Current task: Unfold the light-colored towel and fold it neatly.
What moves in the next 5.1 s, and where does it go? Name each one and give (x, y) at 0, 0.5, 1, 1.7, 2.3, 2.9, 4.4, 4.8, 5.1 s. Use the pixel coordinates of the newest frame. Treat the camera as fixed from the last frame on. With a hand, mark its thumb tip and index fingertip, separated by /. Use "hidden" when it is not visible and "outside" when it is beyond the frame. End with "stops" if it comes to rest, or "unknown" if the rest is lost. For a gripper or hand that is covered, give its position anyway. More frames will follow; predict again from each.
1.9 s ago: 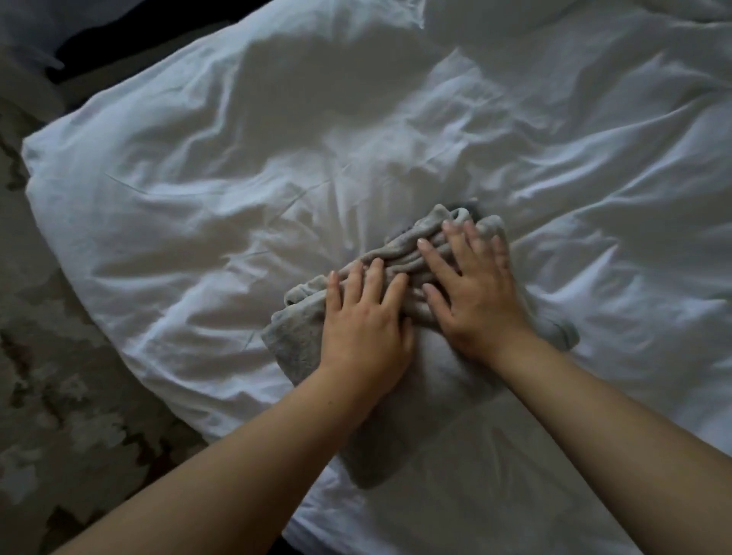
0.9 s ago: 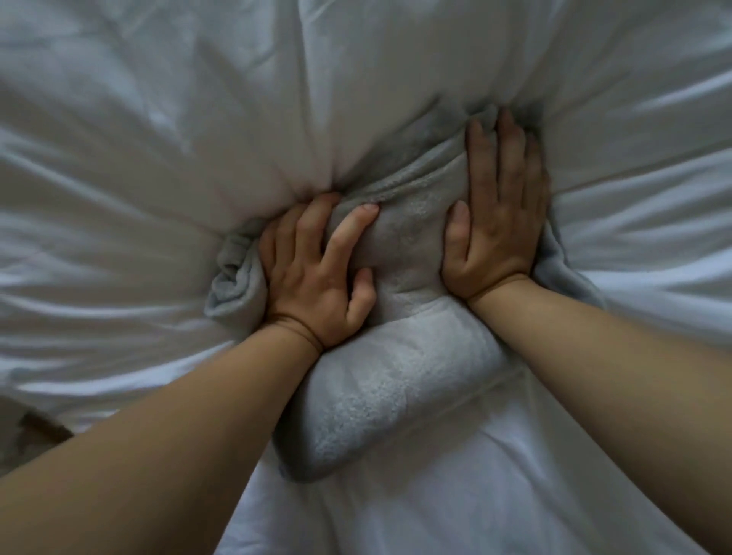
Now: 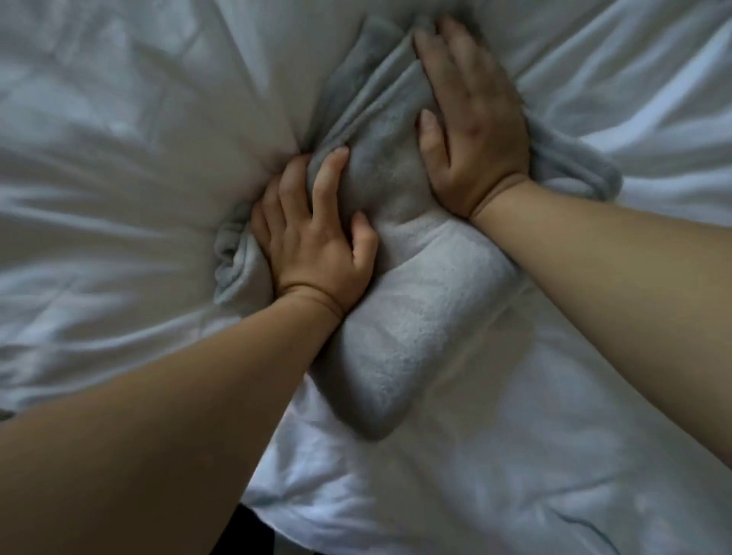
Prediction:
light gray folded towel: (406, 223) (429, 261) (435, 259) (446, 263) (445, 265) (426, 235) (429, 266) (425, 258) (426, 247)
left hand: (358, 217)/(329, 157) (476, 98)/(409, 57) (483, 45)/(417, 60) (385, 222)/(314, 203) (559, 104)/(599, 11) (447, 151)/(462, 96) (462, 166)/(489, 68) (364, 283)/(396, 221) (355, 274)/(385, 219)
right hand: (415, 112)/(422, 40) (573, 247)/(597, 252) (577, 243)/(578, 251) (560, 266)/(544, 283) (557, 174)/(625, 121) (481, 183)/(529, 155) (502, 234)/(572, 200) (445, 307)/(505, 275) (437, 313)/(496, 278)

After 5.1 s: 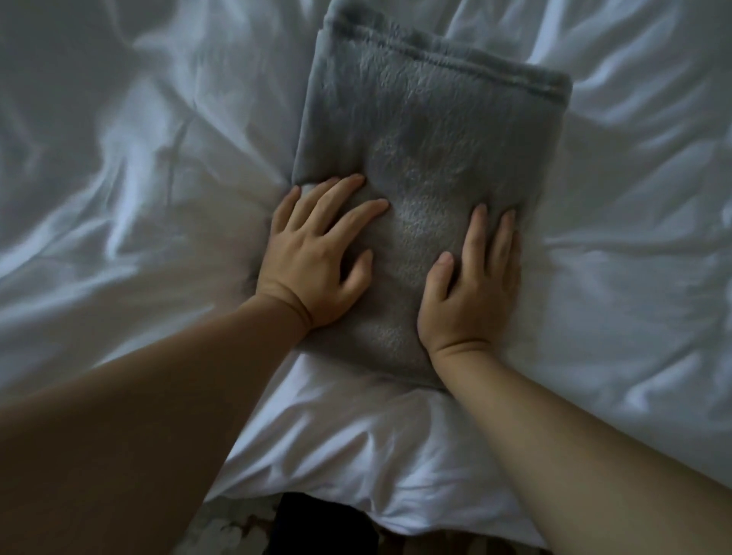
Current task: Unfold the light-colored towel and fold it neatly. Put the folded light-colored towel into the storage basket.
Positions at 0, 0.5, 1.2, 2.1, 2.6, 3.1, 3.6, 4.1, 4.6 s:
light gray folded towel: (414, 206) (408, 200) (409, 209) (383, 208) (380, 208) (397, 214) (429, 240) (677, 473) hidden
left hand: (369, 250)/(374, 201) (367, 250)/(366, 207) (373, 236)/(371, 179) (340, 250)/(300, 220) (341, 248)/(301, 218) (369, 309)/(323, 357) (330, 313)/(332, 314) unknown
right hand: (447, 251)/(483, 208) (425, 248)/(464, 218) (451, 177)/(473, 139) (393, 161)/(364, 125) (389, 157)/(361, 116) (444, 111)/(445, 65) (483, 147)/(477, 174) unknown

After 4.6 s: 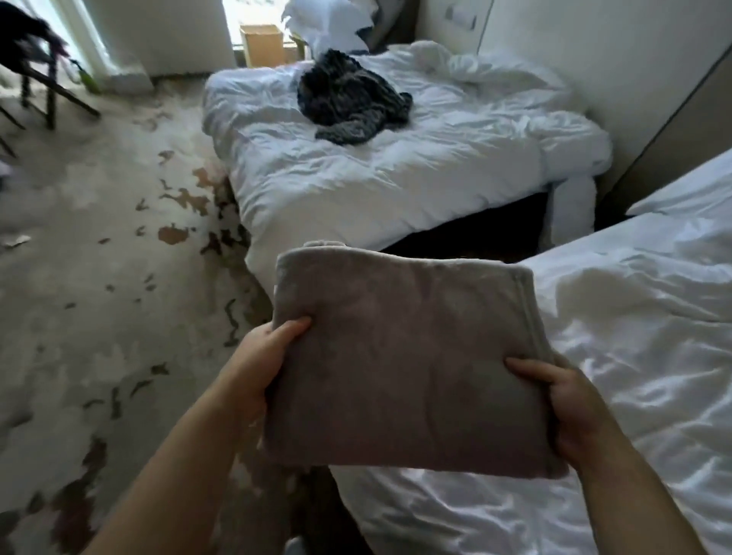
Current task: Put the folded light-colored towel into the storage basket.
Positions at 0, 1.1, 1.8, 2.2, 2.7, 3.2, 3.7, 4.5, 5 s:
light gray folded towel: (412, 364) (108, 129) (139, 72) (135, 30) (169, 15) outside outside outside outside
left hand: (308, 321)/(318, 330) (39, 122)/(44, 125) (102, 66)/(105, 70) (99, 22)/(100, 28) (147, 10)/(147, 12) outside outside outside outside
right hand: (506, 365)/(497, 347) (158, 114)/(162, 115) (168, 64)/(174, 66) (165, 25)/(167, 24) (191, 12)/(192, 12) outside/(215, 1) outside outside outside

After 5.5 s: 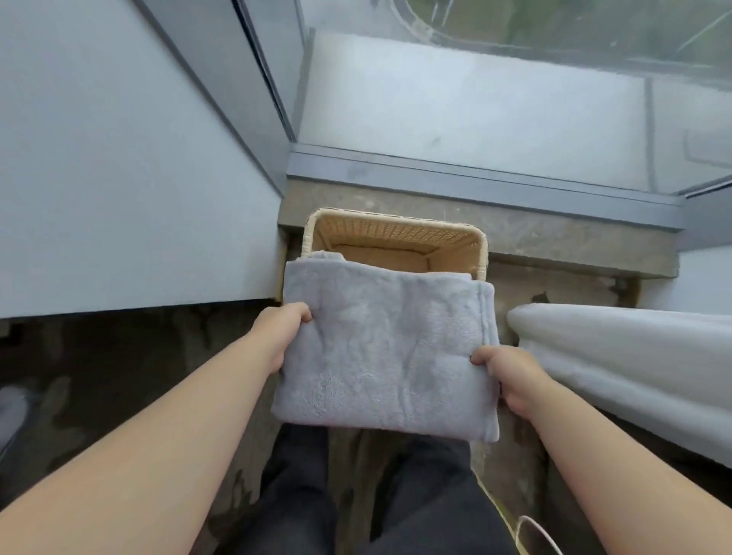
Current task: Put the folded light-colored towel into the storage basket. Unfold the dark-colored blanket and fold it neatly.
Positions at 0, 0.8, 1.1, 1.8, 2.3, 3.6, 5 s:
light gray folded towel: (389, 347) (379, 285) (376, 286) (377, 289) (377, 288) (413, 541) hidden
left hand: (310, 320)/(313, 319) (335, 270)/(330, 271) (336, 273)/(325, 270) (360, 271)/(354, 254) (359, 266)/(355, 251) outside outside
right hand: (468, 360)/(469, 351) (417, 287)/(422, 286) (417, 290)/(428, 286) (392, 275)/(399, 257) (393, 271)/(399, 255) (407, 456)/(442, 504) unknown

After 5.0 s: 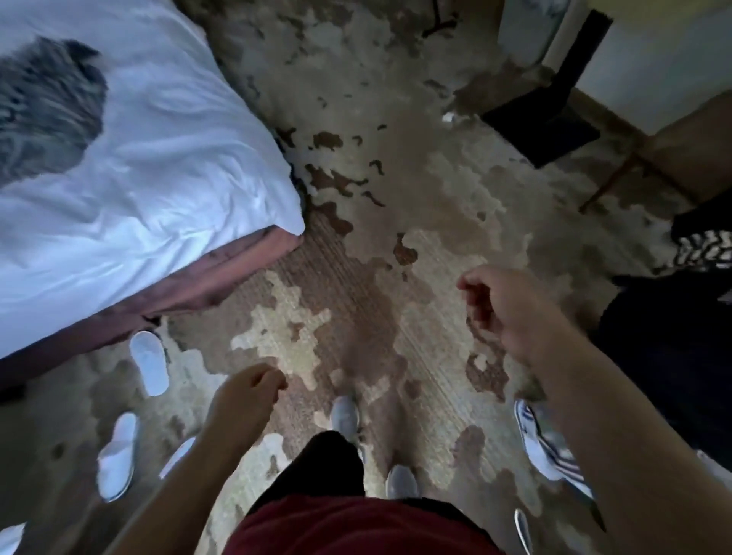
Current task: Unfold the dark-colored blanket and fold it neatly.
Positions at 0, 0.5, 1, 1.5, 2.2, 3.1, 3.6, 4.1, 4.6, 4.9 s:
dark gray ribbed blanket: (46, 109) (46, 109) (46, 109) (46, 109) (46, 109) (35, 63) (5, 37) (4, 18) (66, 71) (49, 26)
left hand: (278, 374)/(283, 396) (305, 125)/(303, 132) (266, 38)/(272, 40) (198, 35)/(202, 28) (118, 50)/(123, 45) (68, 10)/outside outside outside (77, 34)/(74, 41) outside
right hand: (463, 280)/(459, 290) (393, 166)/(393, 164) (345, 27)/(345, 28) outside (107, 6)/outside outside outside outside outside outside

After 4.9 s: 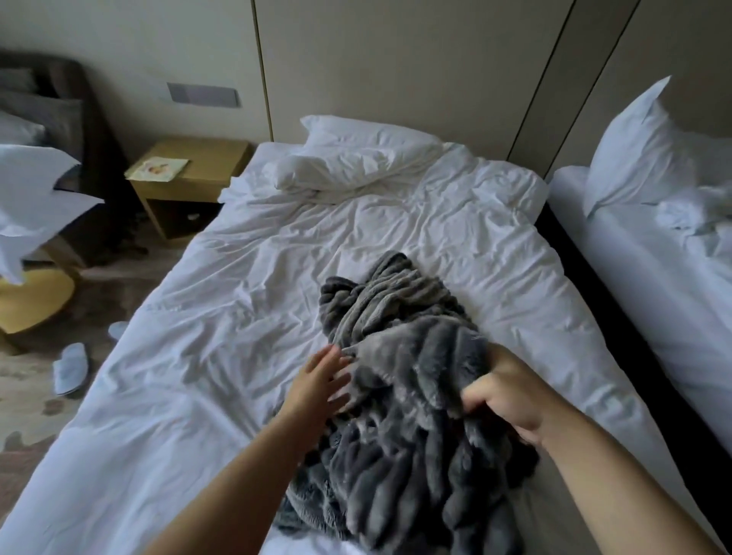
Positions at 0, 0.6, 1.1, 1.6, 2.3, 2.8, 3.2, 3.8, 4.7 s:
dark gray ribbed blanket: (412, 412) (406, 400) (411, 404) (408, 412) (426, 389) (402, 405) (407, 416) (402, 417) (405, 372)
left hand: (345, 348)/(351, 352) (383, 347)/(394, 318) (355, 313)/(335, 257) (389, 409)/(413, 403) (398, 348)/(404, 351) (341, 476)/(336, 468) (377, 459)/(382, 505) (372, 430)/(378, 437) (304, 431)/(305, 438)
right hand: (458, 410)/(445, 385) (394, 398)/(378, 352) (482, 331)/(468, 304) (423, 410)/(415, 355) (516, 289)/(513, 268) (451, 467)/(458, 473) (381, 455)/(389, 452) (357, 447)/(362, 455) (437, 496)/(440, 495)

